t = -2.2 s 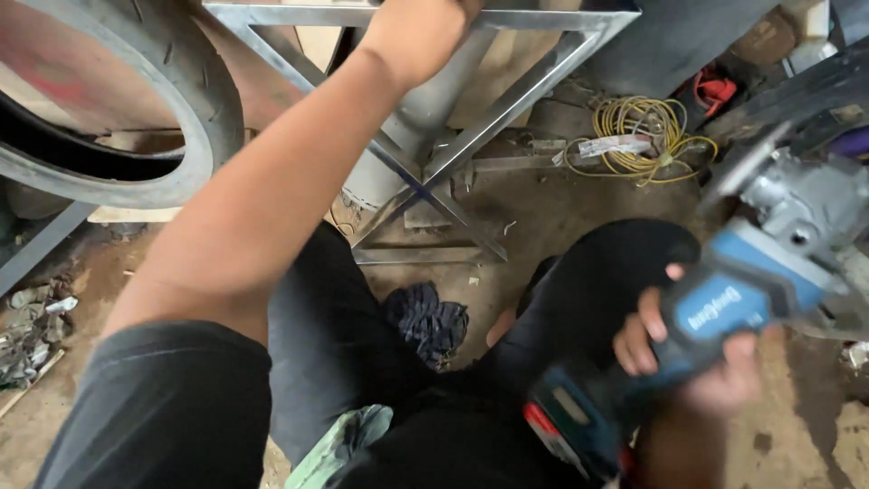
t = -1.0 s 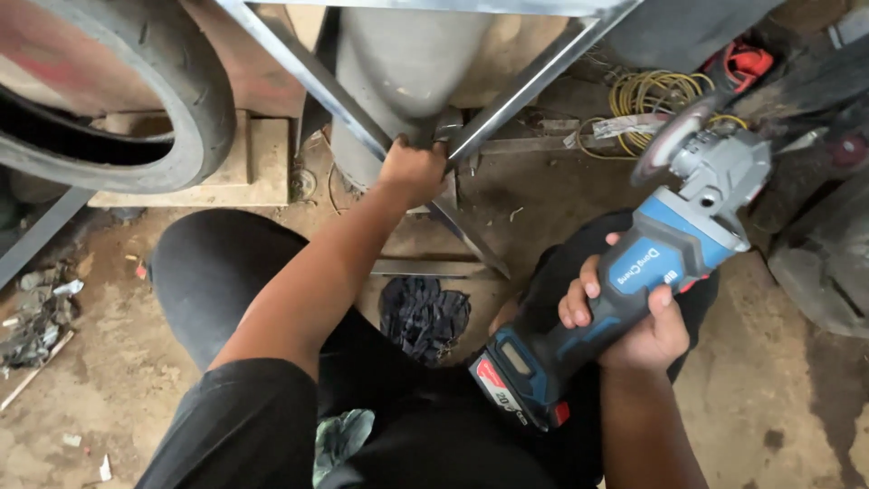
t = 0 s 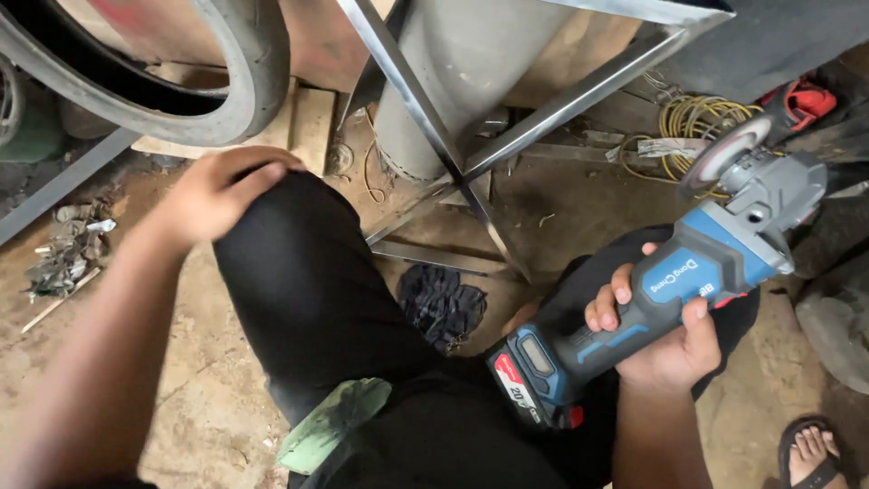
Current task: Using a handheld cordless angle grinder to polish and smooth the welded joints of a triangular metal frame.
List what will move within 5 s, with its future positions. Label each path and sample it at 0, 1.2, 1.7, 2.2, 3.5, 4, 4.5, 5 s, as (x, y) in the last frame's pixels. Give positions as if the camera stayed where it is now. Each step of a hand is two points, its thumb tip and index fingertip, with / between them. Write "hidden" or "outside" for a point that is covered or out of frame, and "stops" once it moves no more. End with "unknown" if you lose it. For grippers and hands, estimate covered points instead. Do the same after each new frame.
blue cordless angle grinder: (672, 278) (690, 313) (714, 325) (742, 375) (726, 191) (632, 197) (594, 208) (591, 211)
green polishing compound bar: (334, 422) (334, 422) (334, 409) (289, 440) (417, 131) (468, 145) (484, 162) (487, 169)
left hand: (281, 164)/(300, 171) (194, 309)/(240, 286) (364, 440)/(290, 389) (304, 486)/(298, 444) (454, 116)/(466, 96) (484, 161)/(488, 76) (494, 177)/(503, 98) (489, 187)/(506, 104)
right hand: (696, 304)/(649, 251) (723, 338)/(667, 282) (751, 347)/(694, 291) (793, 394)/(728, 326) (766, 217)/(685, 172) (643, 233)/(592, 192) (601, 239)/(563, 241) (599, 239)/(560, 235)

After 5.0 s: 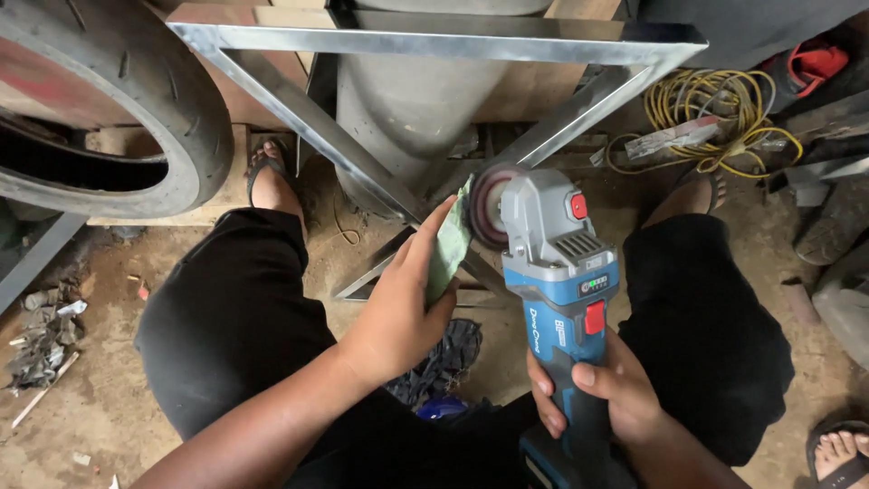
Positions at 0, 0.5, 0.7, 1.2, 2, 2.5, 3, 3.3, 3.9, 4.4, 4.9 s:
blue cordless angle grinder: (565, 319) (563, 321) (563, 319) (562, 316) (556, 317) (552, 320) (550, 318) (563, 312) (598, 320) (573, 318) (557, 321)
left hand: (446, 290)/(451, 197) (443, 292)/(448, 196) (439, 292)/(446, 196) (438, 293)/(447, 197) (430, 294)/(442, 194) (428, 291)/(441, 193) (431, 289)/(437, 192) (436, 299)/(453, 203) (448, 283)/(443, 193) (445, 300)/(457, 202) (445, 294)/(446, 200)
right hand: (575, 367)/(533, 341) (573, 369)/(532, 345) (574, 369)/(531, 346) (571, 365)/(533, 337) (560, 362)/(525, 333) (555, 369)/(523, 331) (552, 370)/(528, 332) (566, 362)/(536, 324) (603, 372)/(568, 361) (580, 367)/(553, 367) (562, 370)/(536, 364)

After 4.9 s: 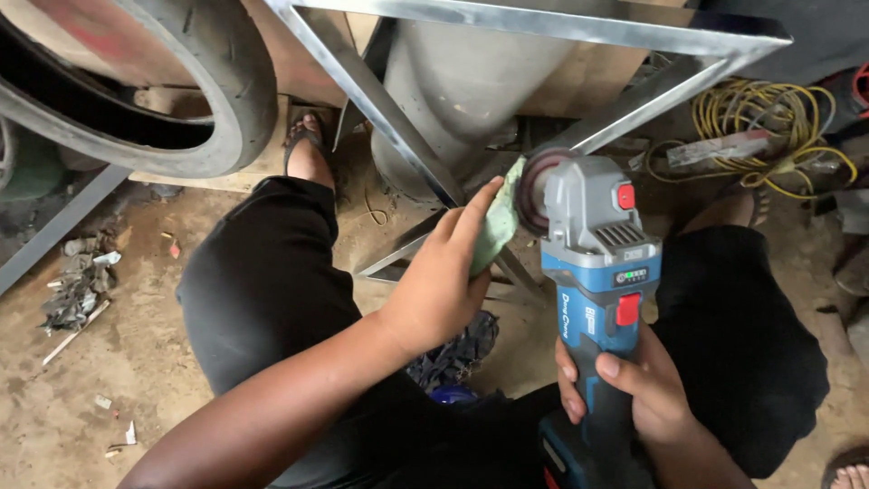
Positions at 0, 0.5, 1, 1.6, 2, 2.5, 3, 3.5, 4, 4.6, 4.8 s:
blue cordless angle grinder: (599, 310) (615, 311) (715, 317) (838, 358) (830, 343) (814, 342) (805, 336) (775, 291) (865, 221) (779, 195) (780, 204)
green polishing compound bar: (498, 220) (506, 214) (539, 288) (444, 350) (445, 346) (451, 327) stops
left hand: (482, 275)/(495, 179) (475, 265)/(490, 170) (489, 326)/(520, 260) (453, 363)/(451, 354) (443, 339)/(441, 328) (556, 402)/(555, 400) (549, 393)/(555, 386) (651, 435)/(647, 347) (762, 323)/(747, 267) (720, 296)/(686, 263) (721, 298)/(695, 248)
right hand: (601, 358)/(571, 352) (615, 359)/(582, 353) (810, 366)/(672, 279) outside/(794, 305) outside/(802, 299) outside/(800, 285) outside/(797, 285) (795, 361)/(694, 298) outside/(834, 199) (836, 184)/(749, 178) (833, 183)/(785, 168)

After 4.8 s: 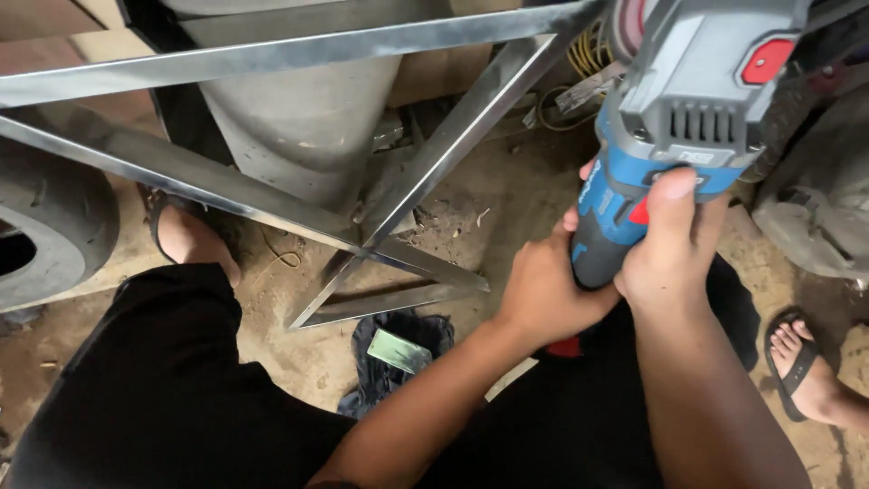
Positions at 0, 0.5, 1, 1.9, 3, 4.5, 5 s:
blue cordless angle grinder: (645, 177) (647, 186) (632, 181) (617, 170) (627, 168) stops
left hand: (622, 280)/(587, 226) (629, 280)/(587, 240) (624, 263)/(586, 233) (609, 255)/(579, 225) stops
right hand: (679, 172)/(638, 141) (667, 184)/(610, 161) (630, 173)/(595, 163) (613, 170)/(598, 144) (614, 172)/(588, 158) stops

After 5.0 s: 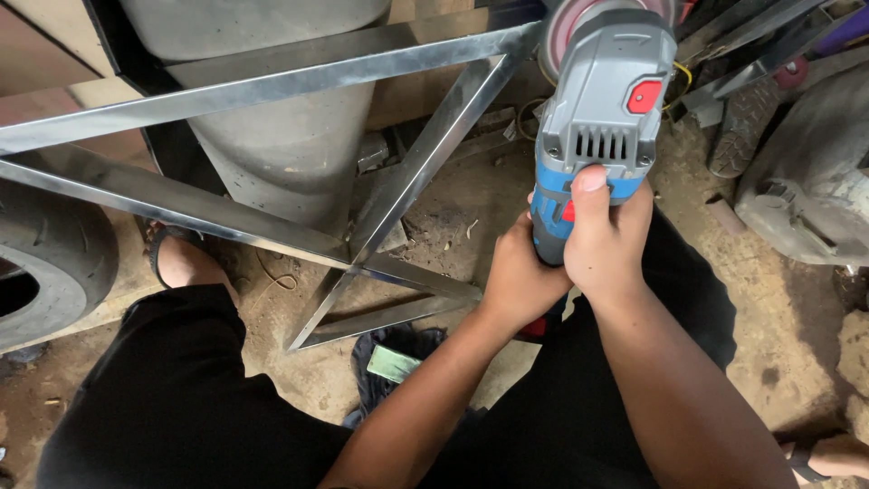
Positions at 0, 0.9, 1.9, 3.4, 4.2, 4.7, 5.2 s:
blue cordless angle grinder: (591, 171) (591, 170) (594, 160) (569, 154) (567, 156) (548, 159) (545, 162)
left hand: (588, 256)/(556, 230) (589, 255)/(557, 228) (595, 254)/(562, 228) (580, 247)/(549, 220) (575, 245)/(547, 218) stops
right hand: (571, 176)/(548, 166) (574, 169)/(549, 169) (586, 166)/(564, 190) (572, 157)/(573, 134) (569, 157)/(575, 125) (571, 156)/(573, 131) (547, 166)/(566, 129)

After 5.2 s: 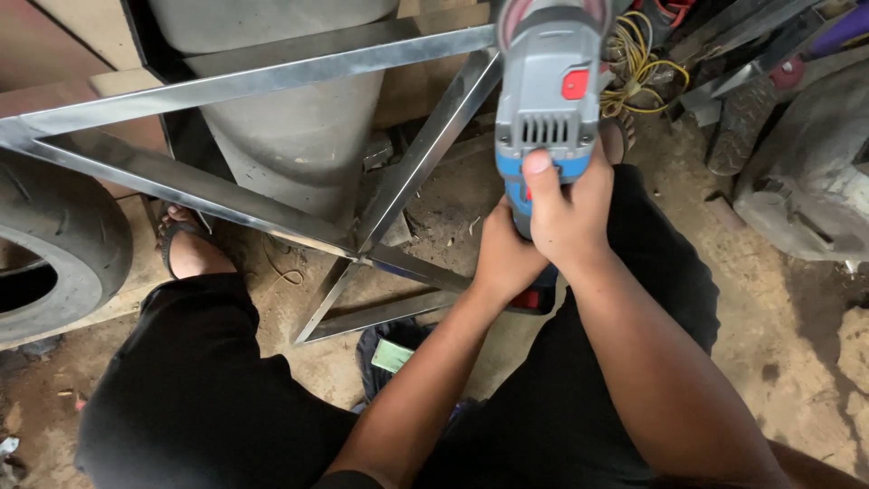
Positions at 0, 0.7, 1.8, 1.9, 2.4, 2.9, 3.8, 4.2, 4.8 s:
blue cordless angle grinder: (543, 149) (539, 151) (565, 143) (569, 144) (596, 145) (632, 166) (558, 153) (547, 159) (544, 151)
left hand: (569, 231)/(541, 206) (567, 228)/(540, 204) (575, 229)/(546, 204) (575, 230)/(546, 204) (587, 236)/(548, 206) (600, 268)/(557, 229) (533, 279)/(499, 224) (529, 271)/(498, 223) (521, 258)/(494, 218)
right hand: (543, 150)/(562, 117) (536, 150)/(551, 127) (562, 137)/(558, 123) (560, 141)/(552, 132) (623, 131)/(565, 148) (714, 130)/(606, 148) (581, 147)/(531, 166) (554, 147)/(527, 153) (541, 145)/(526, 130)

